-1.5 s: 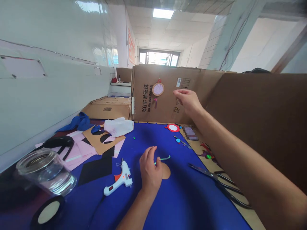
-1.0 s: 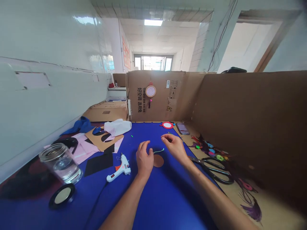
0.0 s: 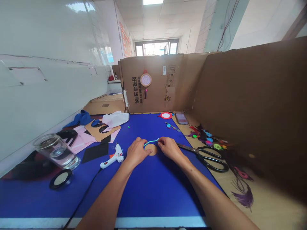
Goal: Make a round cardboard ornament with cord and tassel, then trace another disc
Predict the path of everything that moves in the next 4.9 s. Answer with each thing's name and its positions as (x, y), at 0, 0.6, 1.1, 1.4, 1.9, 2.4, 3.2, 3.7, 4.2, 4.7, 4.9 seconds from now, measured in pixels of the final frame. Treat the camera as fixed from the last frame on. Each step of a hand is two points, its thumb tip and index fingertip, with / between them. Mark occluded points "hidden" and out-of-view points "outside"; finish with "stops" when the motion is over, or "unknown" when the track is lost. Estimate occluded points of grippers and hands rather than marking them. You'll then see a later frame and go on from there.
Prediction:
brown cardboard disc: (151, 149) (151, 150) (152, 152) (153, 152) (154, 153) (154, 156) (152, 151) (152, 149) stops
left hand: (149, 150)/(147, 144) (150, 154)/(148, 152) (150, 155)/(148, 153) (151, 156)/(149, 152) (152, 157)/(151, 150) (152, 154)/(150, 151) (151, 143)/(150, 147) (149, 142)/(149, 144) stops
right hand: (160, 143)/(157, 144) (156, 148)/(155, 150) (157, 146)/(155, 148) (157, 147)/(156, 148) (156, 146)/(157, 147) (155, 149)/(155, 150) (152, 144)/(154, 147) stops

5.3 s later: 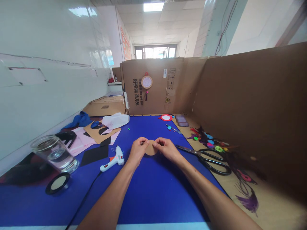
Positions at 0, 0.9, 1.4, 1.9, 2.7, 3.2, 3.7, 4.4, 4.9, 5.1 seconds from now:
left hand: (150, 141)/(149, 144) (151, 141)/(150, 144) (149, 140)/(148, 143) (148, 124)/(148, 125) (148, 94)/(144, 91) unknown
right hand: (153, 144)/(155, 147) (151, 145)/(154, 149) (153, 142)/(154, 145) (152, 145)/(152, 148) (150, 147)/(149, 150) stops

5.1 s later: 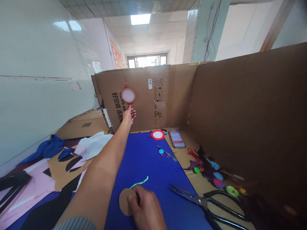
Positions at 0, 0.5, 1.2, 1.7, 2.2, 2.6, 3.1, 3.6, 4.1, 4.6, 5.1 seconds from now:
brown cardboard disc: (128, 202) (129, 202) (129, 198) (131, 195) (131, 192) (133, 191) (132, 191) (136, 195) (135, 194) (136, 196) (139, 193)
left hand: (130, 105)/(133, 109) (131, 110)/(133, 112) (133, 145)/(131, 142) (130, 184)/(128, 184) (132, 186)/(132, 186) (134, 188)/(133, 191) (131, 187)/(131, 191) (133, 189)/(132, 193) (130, 188)/(130, 189) (130, 188)/(132, 191) (136, 195)/(135, 199)
right hand: (133, 197)/(131, 202) (133, 197)/(131, 203) (133, 193)/(134, 199) (130, 197)/(135, 198) (130, 199)/(138, 200) (133, 195)/(141, 198) (133, 195)/(139, 198) (132, 199)/(135, 193) (132, 199)/(134, 192) (131, 200)/(134, 195) (135, 194)/(137, 188)

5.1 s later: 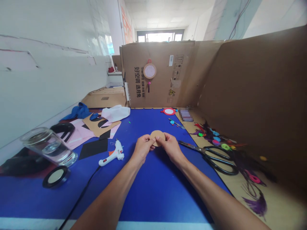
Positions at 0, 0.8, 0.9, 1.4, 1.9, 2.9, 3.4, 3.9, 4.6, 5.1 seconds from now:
brown cardboard disc: (157, 138) (157, 138) (158, 138) (155, 136) (154, 135) (153, 137) (151, 137) (151, 138) (152, 139) (152, 140)
left hand: (156, 139)/(155, 141) (155, 139)/(154, 141) (156, 139)/(154, 141) (152, 137)/(152, 140) (152, 135)/(150, 139) (152, 135)/(150, 138) (146, 130)/(147, 132) (147, 133)/(147, 136) (151, 135)/(150, 136) (150, 135)/(151, 135)
right hand: (156, 137)/(155, 137) (155, 138)/(155, 137) (155, 138)/(155, 137) (157, 136)/(160, 140) (159, 133)/(160, 139) (156, 137)/(158, 141) (153, 140)/(156, 144) (152, 142)/(154, 146) stops

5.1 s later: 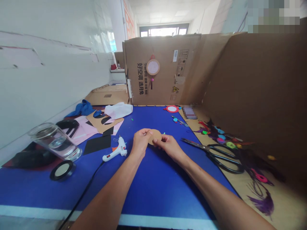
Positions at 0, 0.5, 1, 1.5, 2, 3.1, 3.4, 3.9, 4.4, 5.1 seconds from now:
brown cardboard disc: (154, 137) (154, 136) (157, 133) (156, 135) (157, 131) (159, 136) (159, 135) (158, 134) (157, 133) (157, 136)
right hand: (153, 140)/(155, 144) (154, 140)/(155, 144) (156, 137)/(157, 139) (154, 139)/(154, 138) (156, 137)/(157, 136) (156, 135)/(156, 135) (157, 134)/(157, 136) (159, 133)/(162, 138) (160, 131)/(162, 138) (155, 135)/(157, 138)

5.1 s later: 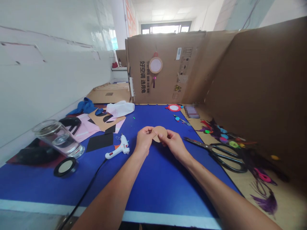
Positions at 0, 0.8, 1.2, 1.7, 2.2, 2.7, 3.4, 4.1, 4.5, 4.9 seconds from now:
brown cardboard disc: (159, 134) (160, 143) (162, 151) stops
large black-handled scissors: (214, 150) (214, 150) (192, 139) (200, 144) (174, 149) (172, 145) (173, 146) (160, 132) (165, 131) (163, 129)
left hand: (158, 131)/(156, 130) (158, 138)/(160, 137) (158, 140)/(161, 139) (174, 143)/(174, 140) unknown
right hand: (158, 134)/(159, 137) (166, 133)/(166, 136) (198, 144)/(196, 140) (186, 134)/(187, 133) (165, 133)/(166, 131) (171, 128)/(168, 125) (178, 123)/(177, 126) (167, 128)/(167, 135) (172, 125)/(173, 132) (169, 125)/(170, 133)

